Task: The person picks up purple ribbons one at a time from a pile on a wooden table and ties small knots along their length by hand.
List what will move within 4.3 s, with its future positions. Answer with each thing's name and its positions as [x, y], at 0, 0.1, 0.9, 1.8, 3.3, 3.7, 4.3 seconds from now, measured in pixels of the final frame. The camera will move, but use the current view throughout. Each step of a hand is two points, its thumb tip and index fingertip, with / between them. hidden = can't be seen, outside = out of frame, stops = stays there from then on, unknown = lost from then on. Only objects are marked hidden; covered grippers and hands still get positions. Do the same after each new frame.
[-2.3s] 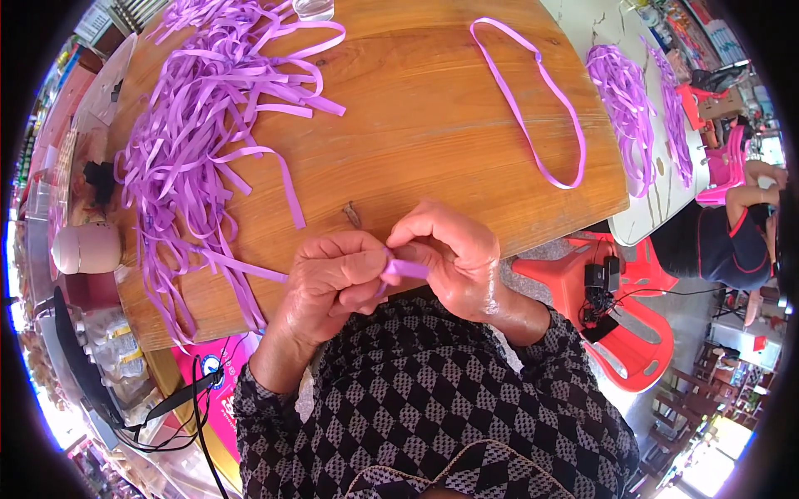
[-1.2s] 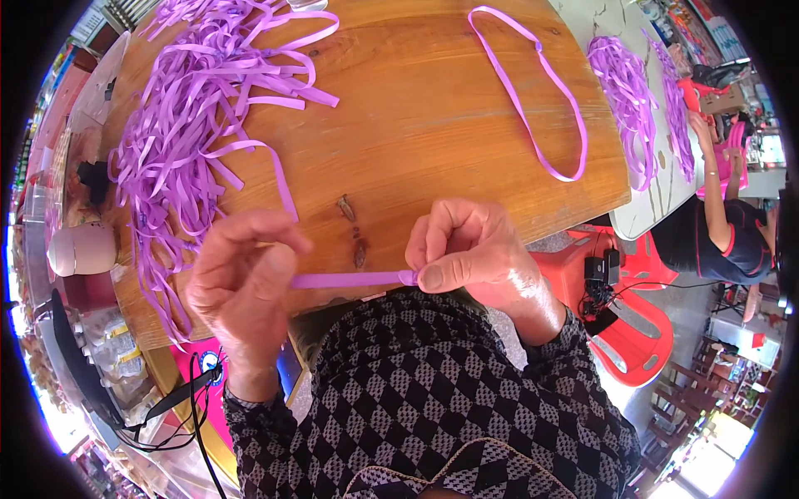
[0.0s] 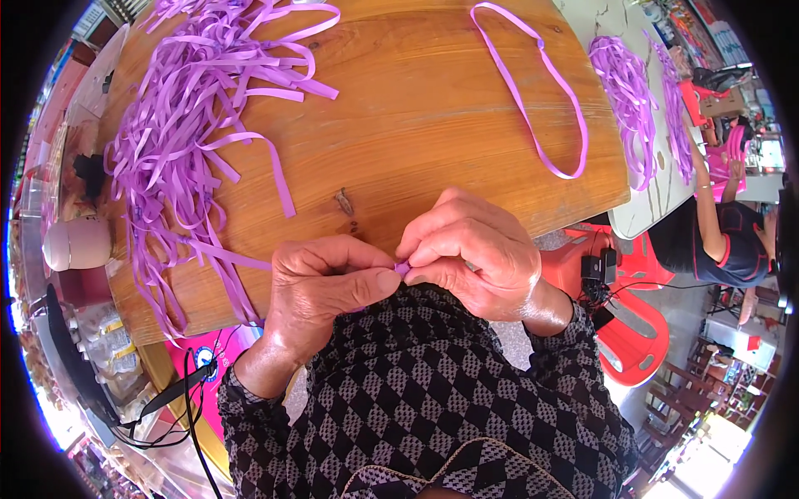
purple ribbon: [401, 268] [404, 265] [378, 273] [401, 267] [398, 234] [408, 241] [416, 244]
left hand: [393, 274]/[389, 267] [402, 273]/[396, 260] [370, 288]/[362, 271] [393, 264]/[389, 261] [392, 235]/[383, 213] [397, 241]/[395, 237] [402, 241]/[395, 242]
right hand: [406, 283]/[422, 255] [408, 283]/[420, 254] [407, 277]/[415, 260] [413, 269]/[416, 248] [418, 234]/[420, 222] [407, 254]/[415, 224] [412, 259]/[417, 223]

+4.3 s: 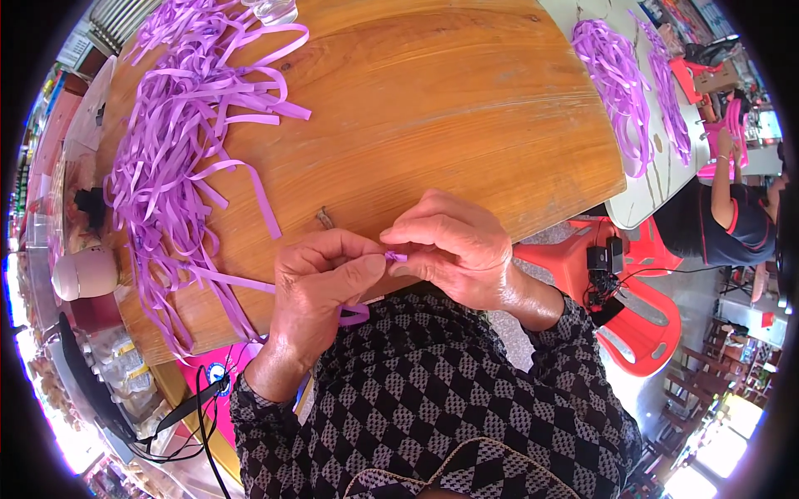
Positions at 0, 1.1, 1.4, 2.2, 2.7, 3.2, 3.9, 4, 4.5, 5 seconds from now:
purple ribbon: [395, 257] [384, 259] [382, 268] [385, 275] [383, 271] [377, 275] [381, 265] [382, 266] [382, 272] [390, 286]
left hand: [380, 256]/[375, 256] [379, 261]/[381, 256] [377, 268]/[379, 264] [365, 277]/[361, 274] [358, 273]/[355, 271] [357, 277]/[356, 271] [375, 266]/[374, 267] [374, 266]/[372, 267] [378, 276]/[375, 279] [384, 289]/[380, 291]
right hand: [392, 272]/[391, 238] [393, 266]/[390, 248] [394, 269]/[393, 252] [406, 271]/[407, 267] [395, 275]/[393, 246] [403, 263]/[395, 259] [409, 261]/[396, 254] [411, 258]/[396, 256] [410, 256]/[401, 251] [413, 279]/[401, 276]

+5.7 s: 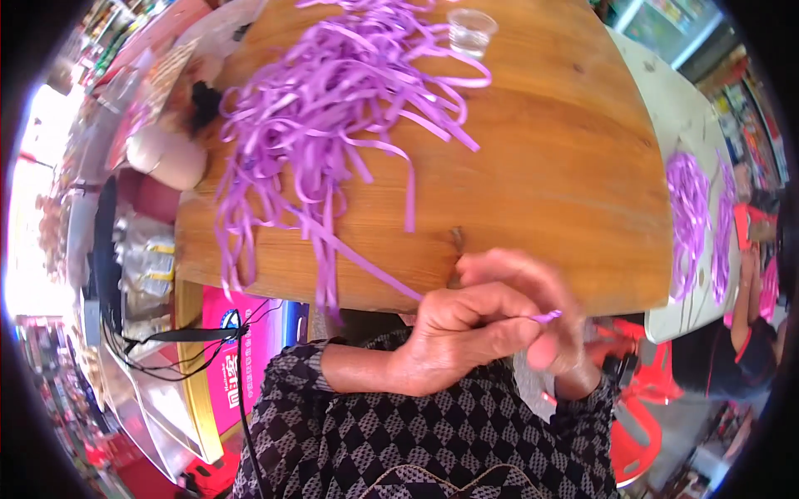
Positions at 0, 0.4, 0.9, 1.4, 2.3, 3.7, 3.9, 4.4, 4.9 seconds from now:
purple ribbon: [406, 291] [452, 259] [448, 215] [509, 257] [511, 285] [484, 226] [482, 230] [489, 233] [507, 230]
left hand: [523, 328]/[529, 320] [306, 170]/[330, 167] [198, 147]/[207, 141] [504, 284]/[512, 242] [515, 308]/[534, 262] [294, 215]/[291, 208] [279, 215]/[274, 213] [214, 195]/[223, 192] [193, 193]/[198, 195]
right hand: [516, 352]/[497, 264] [528, 284]/[526, 281] [579, 251]/[575, 246] [515, 284]/[523, 230] [510, 301]/[514, 232] [646, 258]/[649, 250] [648, 258]/[651, 250] [635, 269]/[638, 259] [665, 266]/[665, 257]

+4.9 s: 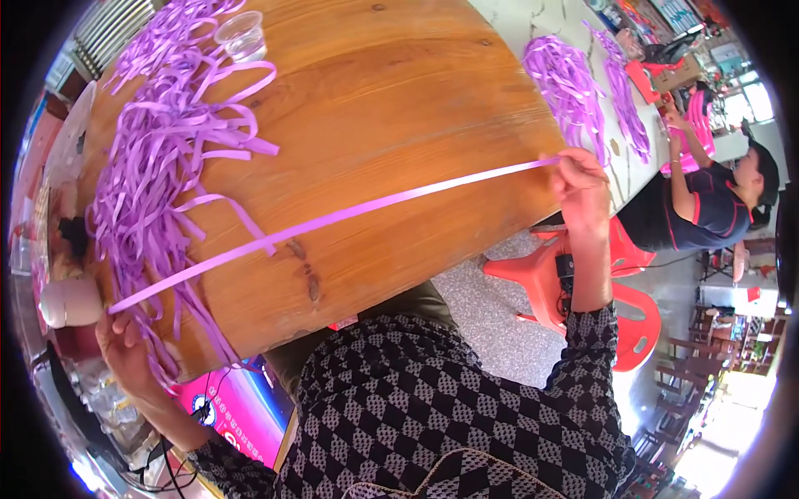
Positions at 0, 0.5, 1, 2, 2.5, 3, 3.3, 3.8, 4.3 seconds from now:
purple ribbon: [343, 215] [321, 219] [296, 252] [290, 260] [305, 273] [345, 268] [331, 278] [280, 269] [275, 265]
left hand: [104, 317]/[107, 316] [113, 314]/[111, 292] [108, 317]/[115, 295] [114, 315]/[114, 307] [108, 323]/[111, 319] [112, 327]/[113, 329] [112, 325]/[116, 332] [94, 325]/[92, 314] [93, 316]/[97, 304]
right hand: [564, 159]/[561, 151] [566, 152]/[563, 139] [580, 162]/[568, 144] [555, 158]/[563, 163] [556, 164]/[551, 147] [552, 163]/[541, 165] [555, 165]/[544, 169] [568, 159]/[562, 159] [549, 135]/[535, 130]

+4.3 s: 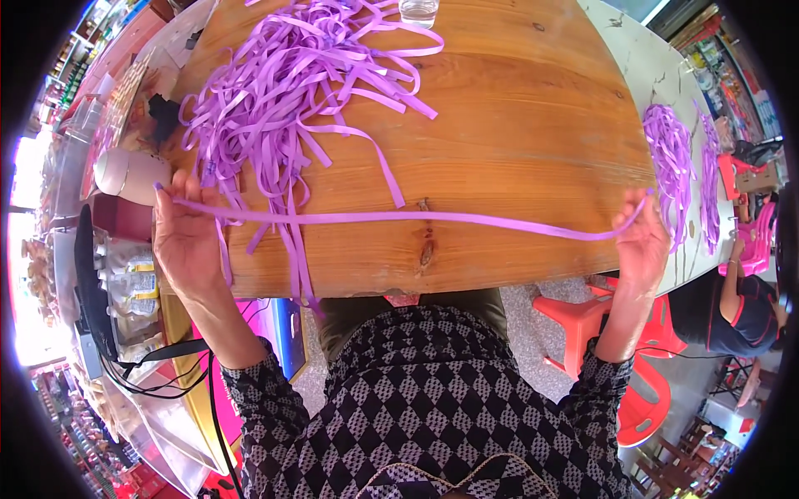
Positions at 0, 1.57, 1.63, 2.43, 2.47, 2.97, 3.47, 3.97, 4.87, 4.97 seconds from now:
purple ribbon: [412, 216] [475, 269] [477, 268] [463, 257] [463, 256] [462, 263] [464, 274] [464, 265] [482, 232] [487, 211]
left hand: [157, 198]/[168, 187] [442, 280]/[449, 268] [444, 280]/[450, 266] [440, 273]/[441, 258] [440, 273]/[441, 258] [442, 280]/[439, 269] [446, 291]/[442, 274] [446, 280]/[442, 265] [358, 225]/[372, 232] [287, 181]/[314, 189]
right hand: [652, 195]/[642, 187] [472, 283]/[479, 277] [470, 282]/[478, 276] [463, 267]/[470, 259] [462, 266]/[469, 259] [463, 274]/[463, 272] [462, 288]/[466, 285] [463, 271]/[460, 278] [556, 247]/[555, 255] [581, 239]/[577, 249]

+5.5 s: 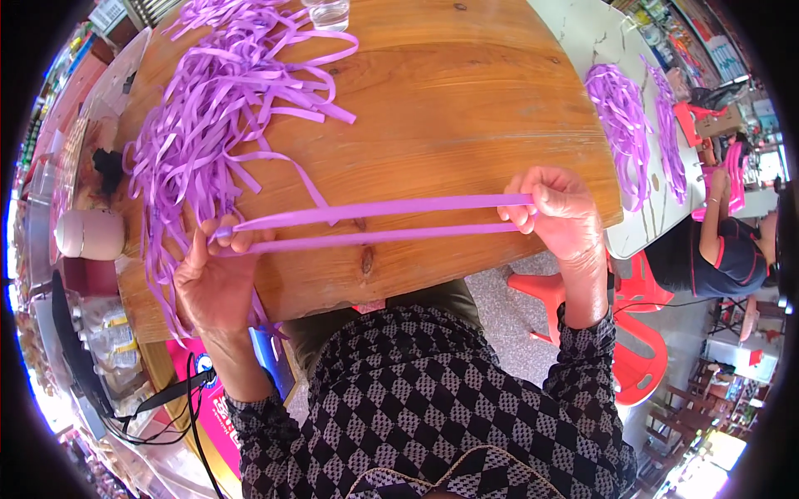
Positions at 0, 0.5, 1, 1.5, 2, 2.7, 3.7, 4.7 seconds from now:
purple ribbon: [375, 220] [476, 181] [508, 75] stops
purple ribbon: [291, 161] [291, 161] [291, 161] [291, 161] [364, 216] [394, 234] [396, 245] [373, 247]
left hand: [190, 236]/[204, 228] [291, 219]/[290, 204] [363, 246]/[362, 229] [288, 208]/[297, 182] [348, 220]/[343, 214] [383, 248]/[380, 235] [403, 275]/[407, 242] [403, 284]/[393, 268]
right hand: [544, 182]/[537, 203] [565, 131]/[562, 147] outside/[557, 1] [420, 129]/[411, 119] [395, 204]/[384, 184] [442, 235]/[448, 226] [403, 260]/[416, 253] [380, 254]/[388, 238]

